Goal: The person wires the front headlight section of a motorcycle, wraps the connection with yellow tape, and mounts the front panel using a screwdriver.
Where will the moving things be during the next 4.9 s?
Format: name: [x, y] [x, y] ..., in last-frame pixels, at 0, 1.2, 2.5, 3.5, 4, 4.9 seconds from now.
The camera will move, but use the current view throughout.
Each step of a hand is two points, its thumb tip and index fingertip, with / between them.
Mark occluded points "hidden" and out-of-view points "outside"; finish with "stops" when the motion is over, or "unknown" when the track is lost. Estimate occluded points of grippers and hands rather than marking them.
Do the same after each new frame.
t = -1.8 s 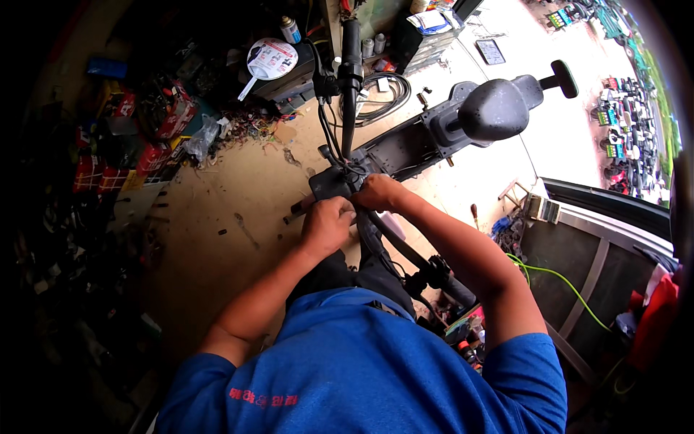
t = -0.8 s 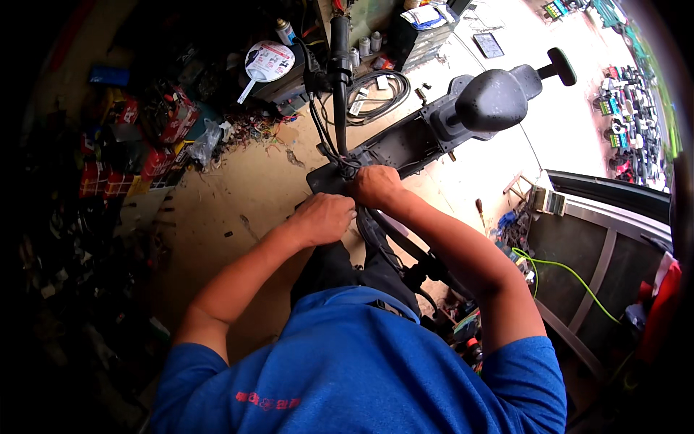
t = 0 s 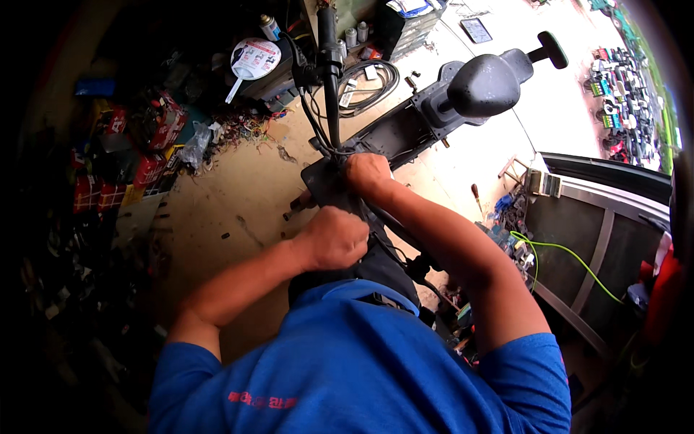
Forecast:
scooter handlebar with display unit: [330, 177] [337, 173] [332, 173] [332, 173] [350, 169] [344, 179]
left hand: [367, 242]/[354, 243] [357, 223]/[348, 224] [356, 209]/[356, 197] [352, 205]/[355, 201] [350, 209]/[348, 205] [351, 226]/[351, 217]
right hand: [348, 170]/[353, 174] [353, 203]/[362, 205] [363, 195]/[369, 204] [372, 205]/[366, 201] [369, 210]/[363, 200] [369, 210]/[375, 207]

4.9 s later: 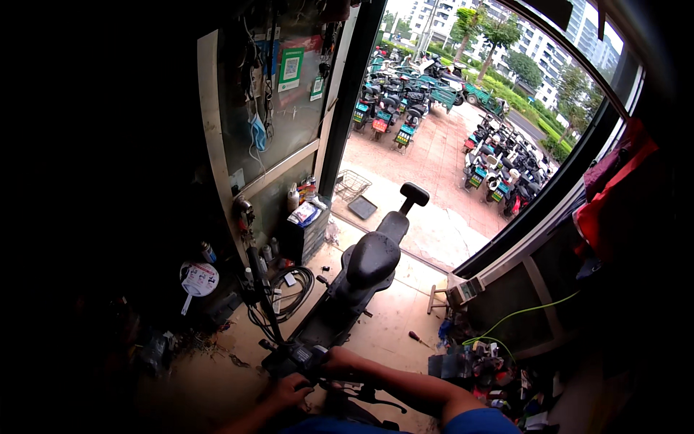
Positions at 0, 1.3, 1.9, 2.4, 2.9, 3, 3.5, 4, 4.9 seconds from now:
scooter handlebar with display unit: [293, 359] [288, 366] [295, 368] [293, 369] [292, 369] [292, 369] [294, 369] [292, 369] [297, 373]
left hand: [310, 389]/[308, 384] [237, 373]/[237, 368] [284, 354]/[282, 343] [283, 353]/[282, 348] [282, 348]/[281, 345] [275, 348]/[274, 344] [290, 370]/[287, 362] [285, 360]/[293, 357] [305, 374]/[301, 367]
right hand: [317, 374]/[322, 372] [314, 378]/[319, 378] [296, 346]/[295, 340] [293, 353]/[294, 354] [289, 355]/[293, 352] [290, 355]/[292, 351] [303, 355]/[304, 354] [301, 359]/[301, 356] [308, 354]/[309, 352]

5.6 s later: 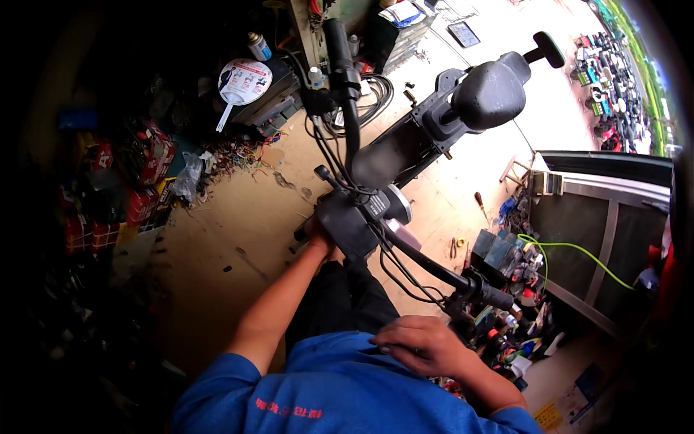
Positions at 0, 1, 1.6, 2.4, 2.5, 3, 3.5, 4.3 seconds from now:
black round rolling stool: hidden [375, 331] [375, 331] [341, 299] [329, 293] [268, 277] hidden hidden
black-handled scissors: hidden [294, 204] [291, 247] [289, 281] [293, 280] hidden hidden hidden
left hand: [346, 216]/[346, 208] [294, 193]/[295, 184] [202, 310]/[204, 311] [288, 284]/[291, 279] [295, 284]/[298, 278] [306, 285]/[312, 282] [310, 286]/[317, 288] [309, 266]/[317, 264]
right hand: [392, 345]/[382, 335] [330, 309]/[335, 301] [243, 334]/[241, 331] [353, 303]/[361, 302] [341, 298]/[350, 293] [276, 267]/[284, 262] [300, 243]/[306, 237] [305, 273]/[305, 269]

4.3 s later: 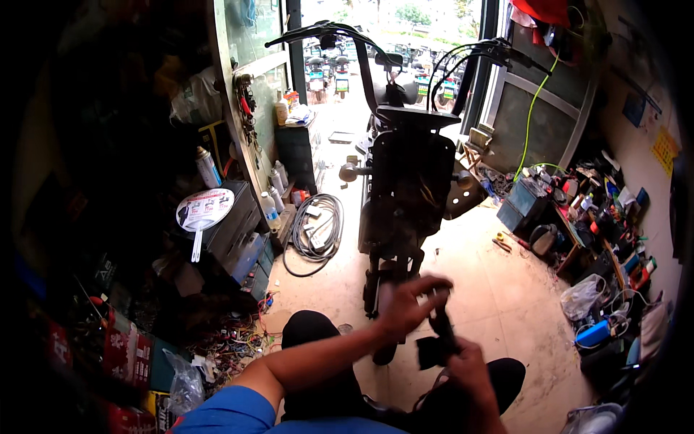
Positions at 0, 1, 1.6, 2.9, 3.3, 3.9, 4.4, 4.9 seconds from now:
dark cloth rag: [437, 345] [423, 304] hidden hidden hidden hidden hidden hidden
left hand: [441, 291]/[446, 281] [409, 146]/[403, 152] [404, 156]/[401, 154] [406, 148]/[398, 153] [413, 142]/[410, 155] [409, 135]/[410, 144] [412, 164]/[407, 159] [413, 164]/[403, 154]
right hand: [442, 347]/[436, 345] [488, 309]/[490, 297] [423, 152]/[417, 139] [432, 161]/[430, 158] [433, 163]/[434, 161] [420, 156]/[428, 164] [424, 148]/[430, 159] [424, 149]/[425, 159]

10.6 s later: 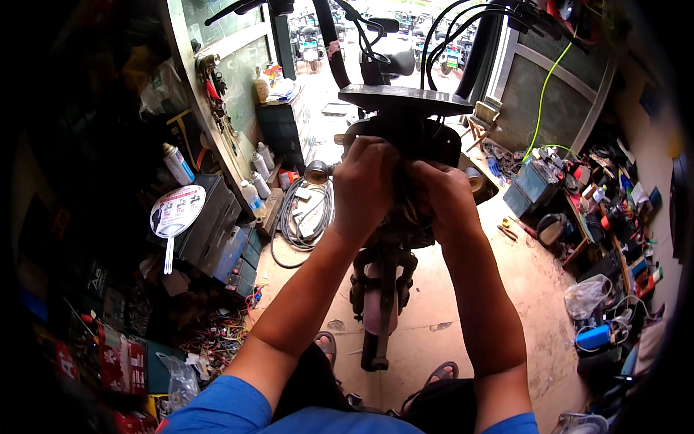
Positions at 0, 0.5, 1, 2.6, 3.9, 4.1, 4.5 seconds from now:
left hand: [389, 158]/[392, 156] [385, 164]/[388, 162] [388, 161]/[390, 160] [386, 159]/[389, 155] [378, 150]/[381, 148] [376, 142]/[377, 140] [390, 153]/[395, 151]
right hand: [414, 161]/[407, 166] [402, 174]/[409, 173] [404, 170]/[411, 173] [411, 157]/[405, 163] [402, 174]/[411, 182] [400, 174]/[410, 180] [410, 160]/[412, 160]

